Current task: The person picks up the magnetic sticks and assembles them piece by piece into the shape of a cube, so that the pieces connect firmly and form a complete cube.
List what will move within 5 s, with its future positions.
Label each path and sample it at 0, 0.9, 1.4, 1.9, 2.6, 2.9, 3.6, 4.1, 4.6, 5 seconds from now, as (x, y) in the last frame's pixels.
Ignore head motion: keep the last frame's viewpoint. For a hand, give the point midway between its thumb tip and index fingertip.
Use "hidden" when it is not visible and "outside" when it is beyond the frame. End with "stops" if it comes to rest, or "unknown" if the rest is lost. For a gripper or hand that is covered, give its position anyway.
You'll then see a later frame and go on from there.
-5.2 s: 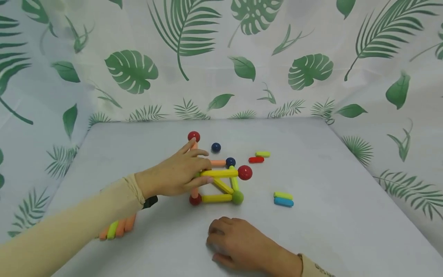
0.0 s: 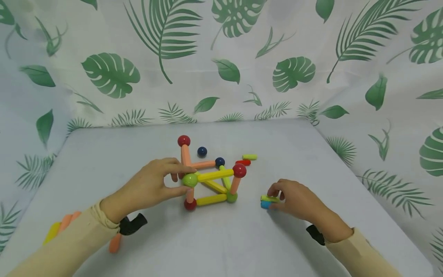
short blue magnetic stick: (269, 205) (256, 217) (216, 204) (200, 195) (197, 193) (198, 194) stops
long orange magnetic stick: (116, 242) (116, 242) (116, 242) (116, 242) (116, 242) (116, 242) (127, 239) (185, 254) (224, 187) (222, 184)
right hand: (275, 202) (264, 219) (224, 206) (209, 195) (214, 216) (178, 249) (137, 259) (193, 254) (234, 185) (232, 183)

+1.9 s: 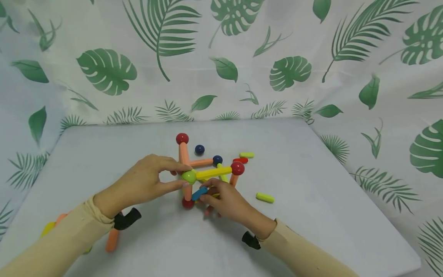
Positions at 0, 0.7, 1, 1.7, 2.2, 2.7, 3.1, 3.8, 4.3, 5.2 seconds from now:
long orange magnetic stick: (113, 238) (113, 238) (113, 238) (126, 237) (185, 251) (223, 184) stops
left hand: (196, 179) (195, 177) (196, 176) (196, 177) (196, 177) (197, 178) (200, 180) (212, 174) (239, 165) (242, 169)
right hand: (208, 193) (213, 213) (177, 246) (136, 258) (192, 251) (233, 183) (231, 180) (229, 178) (228, 179) (236, 185)

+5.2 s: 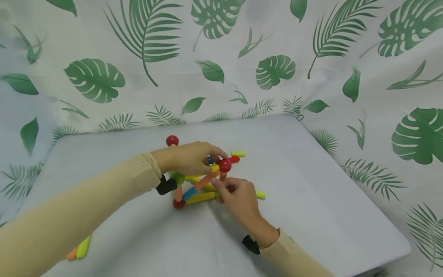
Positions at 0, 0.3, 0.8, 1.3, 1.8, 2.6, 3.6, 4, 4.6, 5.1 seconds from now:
magnetic stick-and-ball cube frame: (199, 178) (198, 178) (190, 179) (181, 180) (175, 178) (171, 169) (168, 171) stops
long orange magnetic stick: (222, 178) (221, 183) (214, 191) (205, 197) (188, 206) (165, 199) (145, 197) stops
short blue magnetic stick: (189, 194) (188, 194) (179, 196) (170, 195) (158, 191) (148, 176) (150, 169) stops
long orange magnetic stick: (207, 179) (206, 180) (198, 186) (189, 189) (173, 192) hidden hidden hidden hidden hidden
long lime magnetic stick: (84, 247) (84, 247) (84, 247) (84, 247) (84, 247) (84, 247) (84, 247) (83, 227) (109, 242) (129, 269)
left hand: (229, 167) (222, 165) (183, 182) (172, 178) (162, 166) (153, 150) (158, 140) (158, 141) (156, 146) (150, 169)
right hand: (224, 183) (234, 166) (221, 175) (214, 182) (194, 195) (203, 175) (171, 216) (91, 258) outside (148, 263)

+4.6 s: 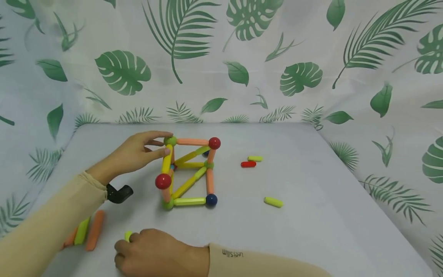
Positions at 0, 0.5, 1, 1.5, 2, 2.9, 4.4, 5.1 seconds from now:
long orange magnetic stick: (166, 195) (167, 195) (166, 195) (167, 194) (167, 195) (169, 195) (165, 194) (169, 185)
long lime magnetic stick: (129, 239) (148, 267) (198, 196) (191, 182) (192, 179) (194, 178) (192, 177) (194, 169)
dark blue magnetic ball: (206, 154) (206, 154) (206, 154) (206, 154) (206, 154) (221, 155) (218, 176) (219, 170)
left hand: (180, 144) (175, 168) (173, 181) (178, 183) (186, 185) (187, 185) (189, 185) (192, 176)
right hand: (138, 276) (165, 262) (206, 199) (200, 184) (215, 180) (229, 157) (226, 198) (103, 269)

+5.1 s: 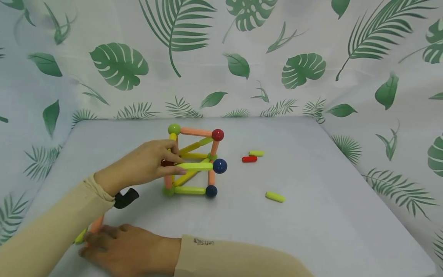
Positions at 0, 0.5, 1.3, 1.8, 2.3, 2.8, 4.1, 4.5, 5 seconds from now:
magnetic stick-and-ball cube frame: (193, 161) (192, 161) (192, 161) (194, 161) (194, 162) (194, 162) (199, 166) stops
long orange magnetic stick: (168, 182) (166, 182) (167, 182) (169, 182) (169, 185) (168, 182) (177, 191) stops
short lime magnetic stick: (275, 197) (275, 197) (275, 197) (275, 197) (275, 197) hidden (254, 198) (200, 194) (186, 185)
long lime magnetic stick: (195, 166) (193, 167) (193, 167) (195, 167) (193, 168) (193, 168) (203, 170) stops
long orange magnetic stick: (96, 227) (146, 236) (220, 200) (218, 181) (216, 182) (215, 182) (224, 182) stops
left hand: (192, 173) (189, 173) (189, 174) (192, 174) (190, 173) (181, 173) (190, 179) stops
right hand: (103, 268) (159, 269) (223, 203) (225, 182) (221, 181) (241, 183) (257, 199) (206, 195) (194, 183)

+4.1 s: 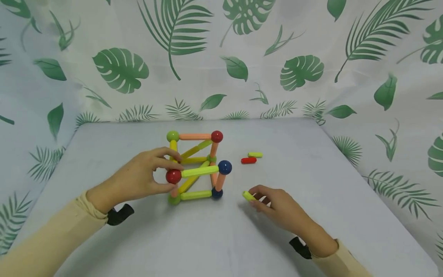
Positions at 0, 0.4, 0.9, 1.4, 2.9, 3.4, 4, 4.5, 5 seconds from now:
short lime magnetic stick: (250, 198) (196, 193) (184, 185) (187, 182) (182, 180) stops
long lime magnetic stick: hidden hidden hidden hidden (81, 222) (144, 235) (192, 203) (198, 188) (195, 187)
left hand: (188, 179) (187, 179) (187, 179) (189, 178) (183, 173) (183, 174) (180, 174) stops
right hand: (255, 200) (203, 196) (191, 184) (196, 179) (90, 261) (161, 241) (206, 207) (212, 191) (208, 188)

